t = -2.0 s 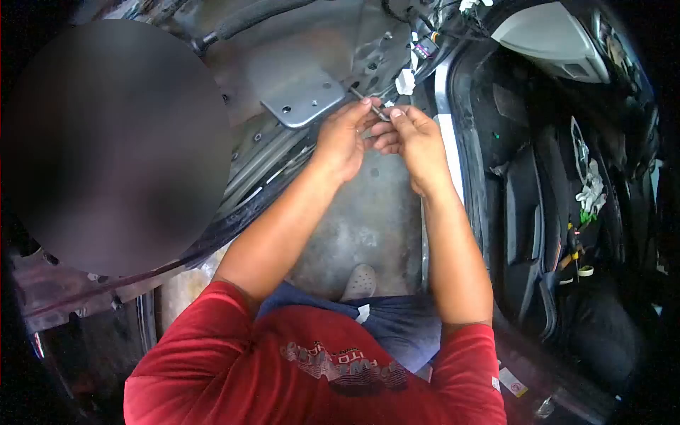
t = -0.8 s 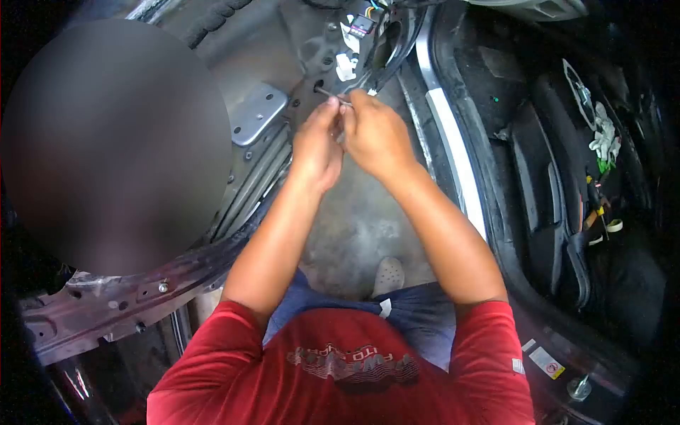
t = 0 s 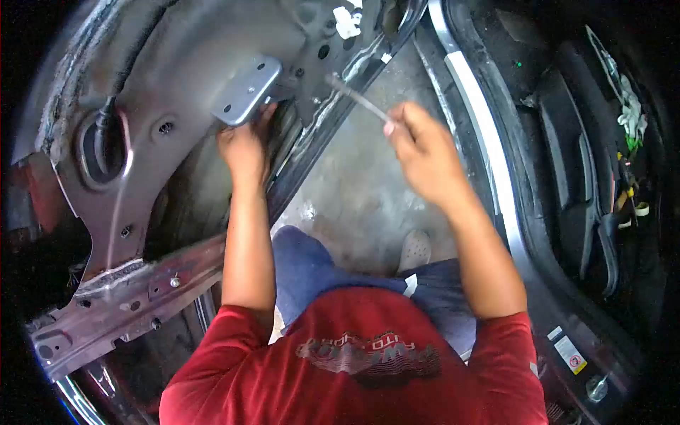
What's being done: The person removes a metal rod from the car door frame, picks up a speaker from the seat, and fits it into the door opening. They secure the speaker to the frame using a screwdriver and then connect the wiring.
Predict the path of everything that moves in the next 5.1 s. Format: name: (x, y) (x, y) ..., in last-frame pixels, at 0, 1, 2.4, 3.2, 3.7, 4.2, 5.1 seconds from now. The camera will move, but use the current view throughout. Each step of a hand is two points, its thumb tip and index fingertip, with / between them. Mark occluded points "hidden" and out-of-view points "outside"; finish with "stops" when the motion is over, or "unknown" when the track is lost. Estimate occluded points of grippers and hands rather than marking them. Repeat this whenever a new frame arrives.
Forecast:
L-shaped metal socket wrench: (367, 104) (470, 132) (617, 53) (619, 56) hidden (591, 64) (341, 172)
left hand: (245, 106)/(252, 99) (241, 109)/(251, 104) (529, 228)/(561, 186) (330, 213)/(332, 183) (334, 227)/(331, 199) (410, 174)/(422, 169) (297, 152)/(308, 148)
right hand: (388, 124)/(396, 125) (483, 164)/(474, 142) (616, 61)/(621, 64) (617, 61)/(616, 63) (622, 63)/(623, 68) (504, 127)/(507, 122) (357, 183)/(347, 168)

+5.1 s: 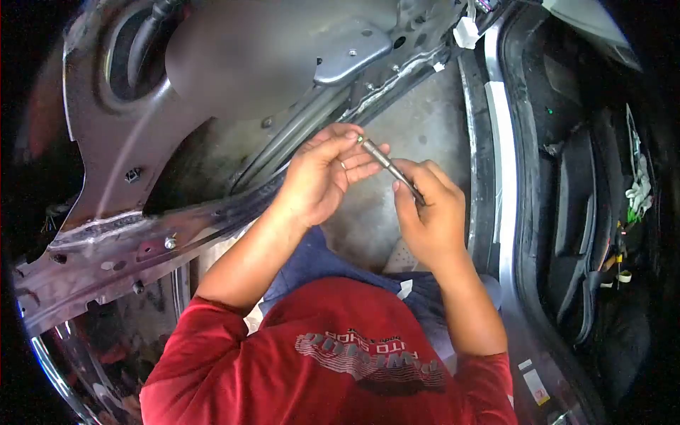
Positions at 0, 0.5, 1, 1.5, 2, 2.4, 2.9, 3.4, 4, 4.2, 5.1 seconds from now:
L-shaped metal socket wrench: (392, 169) (373, 135) (349, 90) (348, 86) (356, 95) (356, 92) (348, 80) (345, 89) (359, 106) stops
left hand: (351, 134)/(361, 133) (337, 107)/(354, 105) (318, 79)/(325, 77) (315, 75)/(322, 74) (333, 79)/(339, 81) (341, 76)/(340, 78) (338, 90)/(337, 71) (330, 94)/(335, 71) (332, 76)/(343, 74) (336, 76)/(343, 76) (328, 70)/(336, 69)
right hand: (405, 185)/(399, 167) (384, 152)/(384, 138) (358, 104)/(364, 99) (355, 94)/(361, 89) (356, 91)/(355, 94) (363, 112)/(372, 96) (362, 93)/(368, 96) (350, 93)/(352, 111) (353, 89)/(359, 96) (361, 124)/(367, 111) (366, 119)/(372, 106)

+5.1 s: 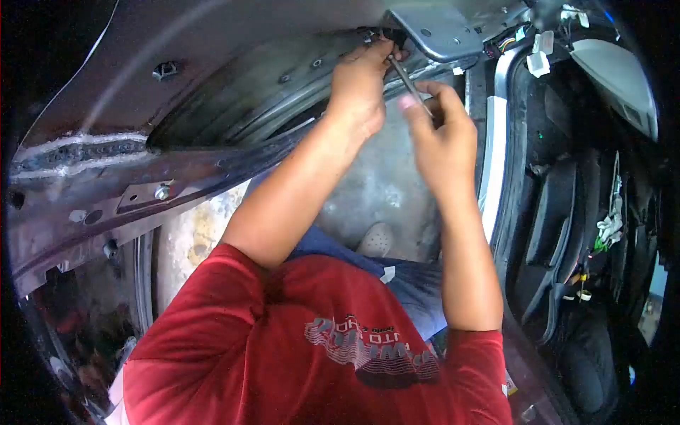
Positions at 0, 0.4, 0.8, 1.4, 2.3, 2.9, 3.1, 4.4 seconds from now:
L-shaped metal socket wrench: (409, 85) (400, 84) (405, 69) (396, 63) (406, 81) stops
right hand: (417, 101)/(422, 90) (412, 97)/(392, 94) (410, 82)/(414, 67) (408, 70)/(398, 71) (408, 73)/(390, 76) (406, 70)/(392, 79) (409, 70)/(390, 76) (419, 112)/(425, 105)

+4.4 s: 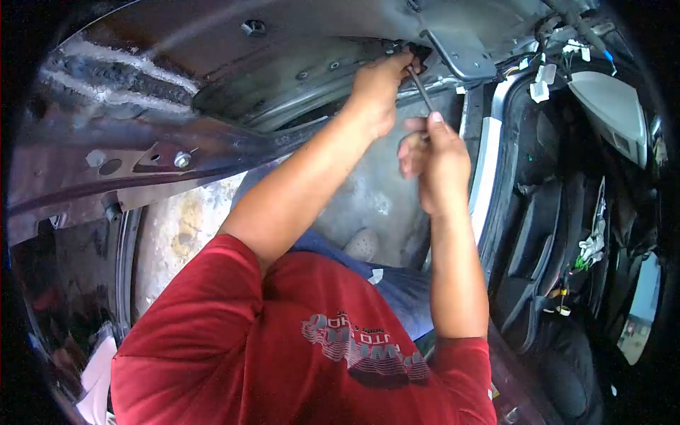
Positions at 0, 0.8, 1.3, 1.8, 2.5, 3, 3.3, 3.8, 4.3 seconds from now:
left hand: (407, 57)/(415, 58) (410, 59)/(415, 60) (409, 57)/(416, 60) (409, 57)/(416, 58) (390, 57)/(403, 55) (389, 54)/(400, 52) (394, 53)/(405, 51) stops
right hand: (431, 121)/(435, 116) (446, 109)/(417, 107) (437, 112)/(436, 115) (454, 109)/(433, 113) (430, 116)/(448, 109) (425, 122)/(441, 111) (446, 111)/(439, 114) (451, 108)/(432, 108) (440, 115)/(445, 119)

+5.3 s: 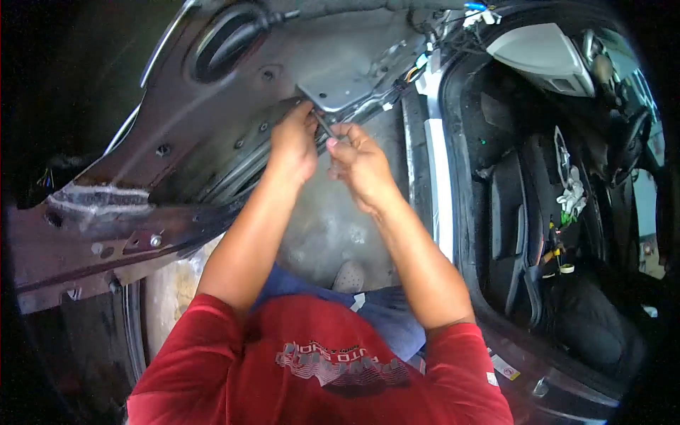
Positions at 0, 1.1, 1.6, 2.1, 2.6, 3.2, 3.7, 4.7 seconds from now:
L-shaped metal socket wrench: (326, 127) (400, 117) (395, 103) (409, 114) (403, 109) (396, 102) (386, 132) (367, 182)
left hand: (309, 102)/(318, 100) (379, 131)/(372, 122) (325, 174)/(320, 166) (315, 171)/(314, 161) (316, 169)/(316, 161) (374, 121)/(370, 121) (377, 90)/(390, 92) (354, 191)/(356, 185)
right hand: (328, 141)/(328, 132) (409, 137)/(412, 128) (398, 118)/(396, 112) (404, 128)/(406, 127) (401, 118)/(399, 111) (393, 121)/(396, 118) (386, 100)/(384, 105) (379, 166)/(371, 164)

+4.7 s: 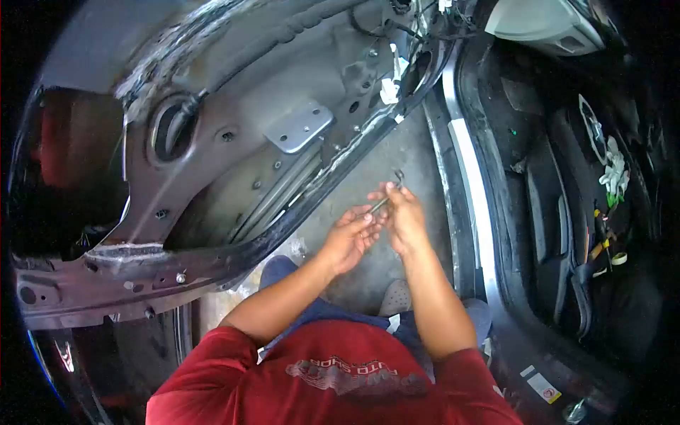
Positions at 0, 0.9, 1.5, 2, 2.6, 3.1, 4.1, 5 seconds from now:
L-shaped metal socket wrench: (380, 203) (357, 132) (363, 132) (358, 136) (358, 134) (358, 131) (340, 152) (336, 180)
left hand: (367, 214)/(371, 208) (322, 210)/(304, 187) (321, 211)/(303, 187) (323, 212)/(303, 187) (324, 212)/(304, 189) (323, 210)/(305, 190) (323, 210)/(305, 190) (317, 212)/(307, 176)
right hand: (388, 185)/(382, 184) (361, 135)/(368, 130) (368, 135)/(373, 136) (366, 143)/(368, 134) (358, 141)/(369, 138) (358, 136)/(368, 139) (342, 155)/(347, 156) (338, 151)/(335, 164)

